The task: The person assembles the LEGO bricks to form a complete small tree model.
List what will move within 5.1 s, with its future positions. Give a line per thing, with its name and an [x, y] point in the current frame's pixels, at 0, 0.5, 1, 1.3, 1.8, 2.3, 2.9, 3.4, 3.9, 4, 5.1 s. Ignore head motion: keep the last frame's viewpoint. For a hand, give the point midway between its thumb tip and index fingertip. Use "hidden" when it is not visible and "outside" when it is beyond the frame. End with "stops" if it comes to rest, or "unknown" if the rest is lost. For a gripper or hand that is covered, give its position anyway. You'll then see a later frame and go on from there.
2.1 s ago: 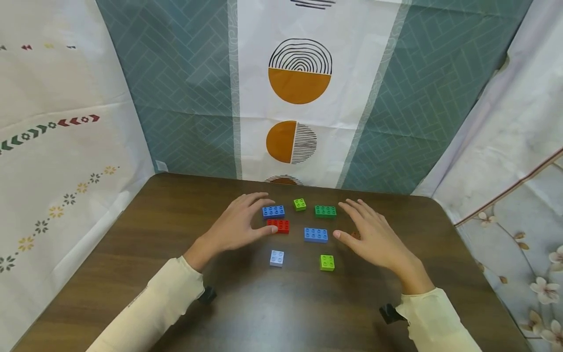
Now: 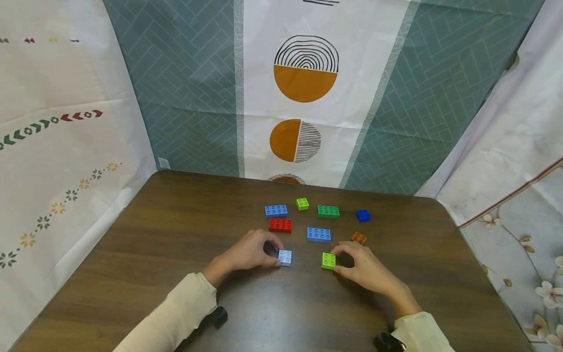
pale blue square LEGO brick: [285, 257] [290, 257] [294, 255] [294, 257] stops
lime green square LEGO brick: [328, 261] [320, 252] [306, 251] [301, 249] stops
left hand: [278, 258] [285, 257] [289, 257] stops
right hand: [330, 263] [322, 253] [308, 253] [302, 251] [300, 253] [299, 254] [298, 254] [298, 254] [298, 254] [298, 254] [337, 238]

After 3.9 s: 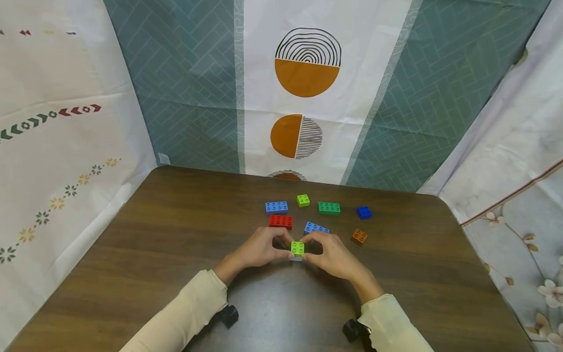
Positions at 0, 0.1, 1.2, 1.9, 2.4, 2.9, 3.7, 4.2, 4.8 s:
orange square LEGO brick: [360, 237] [360, 237] hidden [359, 235] [359, 235] [358, 236] [330, 237] [306, 239] [299, 244]
right hand: [298, 252] [298, 251] [338, 235] [354, 232] [358, 235] [357, 236] [328, 238] [303, 241] [296, 246]

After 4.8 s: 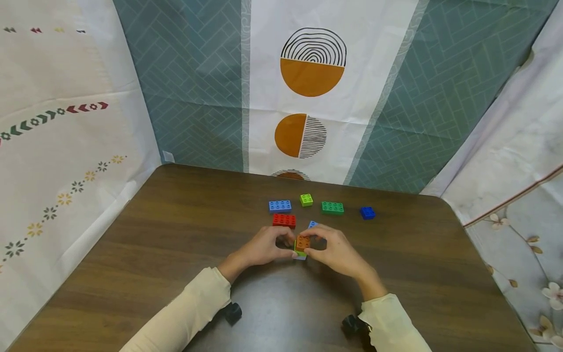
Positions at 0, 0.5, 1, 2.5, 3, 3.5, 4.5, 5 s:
left hand: [294, 251] [294, 250] [296, 245] [295, 246] [295, 246] [293, 241] [290, 220] [287, 223]

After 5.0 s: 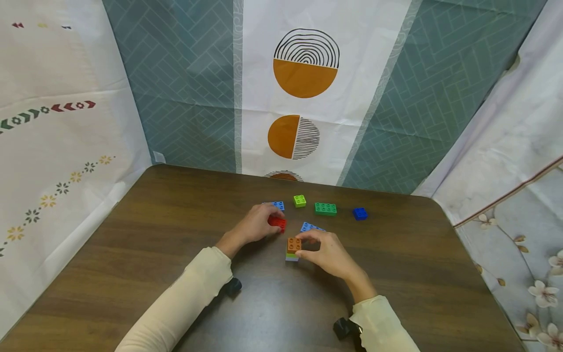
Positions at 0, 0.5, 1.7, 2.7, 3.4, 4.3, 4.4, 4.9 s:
red rectangular LEGO brick: [276, 223] [272, 224] [278, 233] [281, 238] stops
left hand: [280, 224] [276, 225] [282, 235] [286, 241] stops

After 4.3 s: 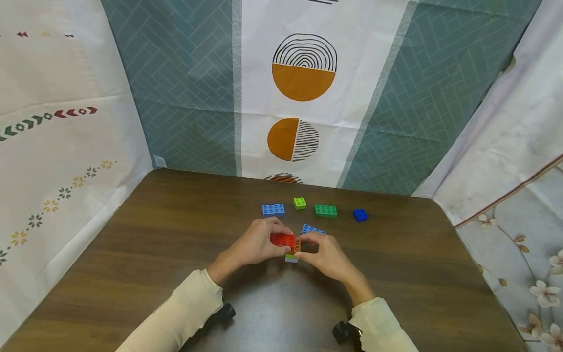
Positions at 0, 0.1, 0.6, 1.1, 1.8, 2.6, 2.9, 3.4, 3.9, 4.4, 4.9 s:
light blue rectangular LEGO brick: [313, 230] [313, 230] [313, 230] [313, 230] [313, 233] [313, 233] [314, 233] [316, 233] [317, 232] [314, 239] [308, 241]
right hand: [291, 249] [292, 249] [292, 249] [292, 249] [310, 232] [312, 232] [310, 233] [312, 233] [312, 233] [308, 240] [303, 243]

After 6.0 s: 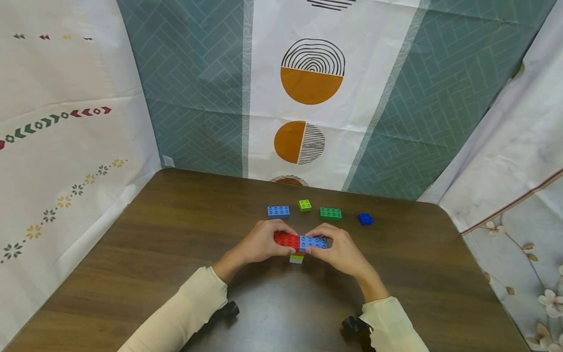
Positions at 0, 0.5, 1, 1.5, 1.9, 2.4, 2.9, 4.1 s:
right hand: [303, 244] [302, 245] [301, 246] [300, 246] [300, 245] [316, 228] [332, 202] [331, 215]

